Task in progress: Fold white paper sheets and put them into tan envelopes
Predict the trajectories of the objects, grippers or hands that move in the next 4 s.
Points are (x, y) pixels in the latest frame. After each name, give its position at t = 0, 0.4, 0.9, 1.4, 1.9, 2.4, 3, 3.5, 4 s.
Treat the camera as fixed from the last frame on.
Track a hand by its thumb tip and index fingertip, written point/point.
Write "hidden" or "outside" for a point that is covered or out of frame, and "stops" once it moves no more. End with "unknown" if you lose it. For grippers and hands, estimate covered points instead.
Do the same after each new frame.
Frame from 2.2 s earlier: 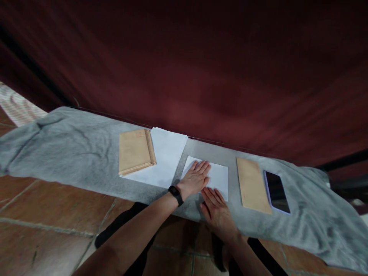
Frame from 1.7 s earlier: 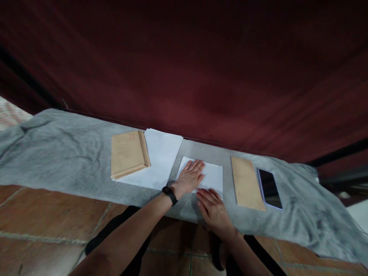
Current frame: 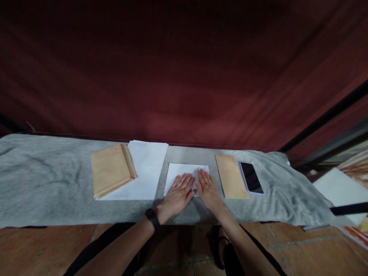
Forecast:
left hand: (194, 193)/(195, 180) (187, 182)/(190, 172) (188, 175)/(191, 166) (185, 176)/(182, 165) (189, 179)/(183, 167) (193, 185)/(192, 173) (198, 215)/(195, 189) (199, 186)/(193, 173) (199, 187)/(193, 172)
right hand: (198, 183)/(199, 173) (191, 185)/(191, 174) (184, 201)/(184, 187) (210, 182)/(211, 175) (208, 179)/(209, 182) stops

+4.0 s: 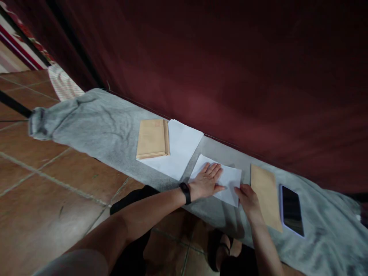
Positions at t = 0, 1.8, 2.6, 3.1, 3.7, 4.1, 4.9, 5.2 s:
left hand: (225, 189)/(222, 171) (210, 165)/(208, 158) (198, 171)/(205, 165) (221, 181)/(223, 170) (206, 171)/(205, 159) (217, 180)/(224, 171) (210, 162)/(211, 156) (209, 161)/(211, 159)

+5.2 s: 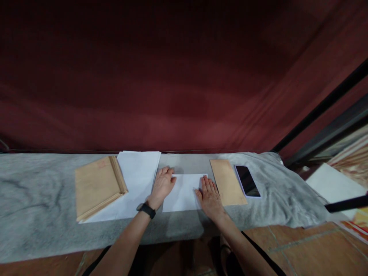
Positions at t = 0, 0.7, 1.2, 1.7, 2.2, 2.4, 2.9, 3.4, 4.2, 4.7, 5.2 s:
folded white paper sheet: (186, 192) (185, 186) (188, 184) (189, 182) (189, 183) (189, 183) (189, 183) (189, 183) (189, 183) (190, 182) (188, 188)
left hand: (173, 178)/(175, 175) (168, 190)/(166, 188) (172, 194)/(175, 185) (175, 187)/(175, 185) (175, 187)/(174, 178) (174, 188)/(174, 181) (192, 190)/(193, 179) (185, 188)/(187, 176) (182, 195)/(185, 185) (180, 183)/(182, 183) unknown
right hand: (197, 192)/(202, 179) (201, 199)/(190, 185) (196, 199)/(191, 192) (203, 189)/(203, 191) (203, 189)/(204, 190) (204, 190)/(205, 183) (202, 189)/(200, 179) (188, 186)/(191, 176) (198, 188)/(203, 177) (199, 189)/(197, 181) (200, 183)/(200, 182)

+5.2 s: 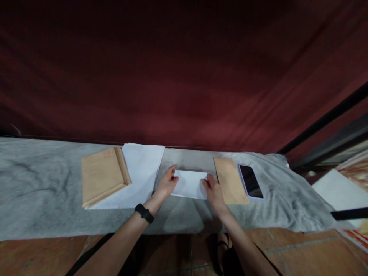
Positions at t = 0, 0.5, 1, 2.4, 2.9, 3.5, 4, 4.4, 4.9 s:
right hand: (203, 180)/(203, 178) (202, 184)/(204, 177) (191, 187)/(190, 177) (196, 194)/(204, 179) (197, 204)/(201, 187) (194, 214)/(198, 195) (203, 206)/(199, 197) (206, 197)/(202, 187) (204, 189)/(203, 181)

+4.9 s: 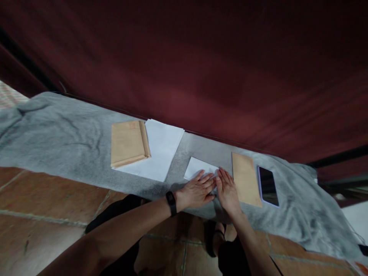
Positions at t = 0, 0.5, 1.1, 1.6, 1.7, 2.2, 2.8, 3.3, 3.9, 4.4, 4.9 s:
folded white paper sheet: (202, 172) (202, 172) (202, 173) (203, 172) (202, 173) (204, 173) (218, 167) (205, 171) stops
left hand: (215, 198)/(219, 183) (212, 205)/(218, 192) (200, 175)/(199, 163) (197, 172)/(197, 160) (199, 173)/(199, 162) (194, 165)/(198, 158) (199, 148)/(204, 154) (196, 168)/(199, 153) (209, 178)/(210, 167) (206, 178)/(208, 166) (200, 176)/(203, 164)
right hand: (218, 180)/(217, 171) (217, 177)/(218, 168) (215, 177)/(217, 168) (213, 179)/(216, 167) (207, 181)/(210, 168) (204, 185)/(210, 171) (219, 175)/(216, 165) (223, 175)/(223, 171) (219, 180)/(215, 171) (212, 174)/(212, 166) (203, 177)/(207, 166)

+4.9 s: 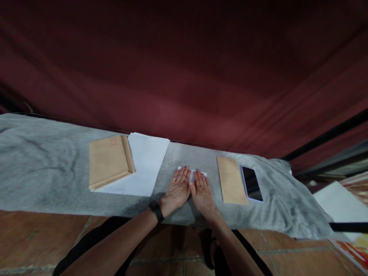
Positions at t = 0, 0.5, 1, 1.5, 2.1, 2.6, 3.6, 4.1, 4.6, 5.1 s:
left hand: (188, 185)/(191, 172) (186, 182)/(182, 170) (188, 185)/(186, 172) (197, 204)/(200, 188) (188, 188)/(191, 181) (191, 189)/(189, 175) unknown
right hand: (191, 185)/(194, 174) (195, 188)/(202, 175) (198, 188)/(203, 176) (190, 183)/(190, 174) (191, 183)/(188, 174) (194, 190)/(195, 176) (197, 199)/(205, 183) (198, 203)/(207, 187) (191, 194)/(196, 179) (194, 193)/(202, 179)

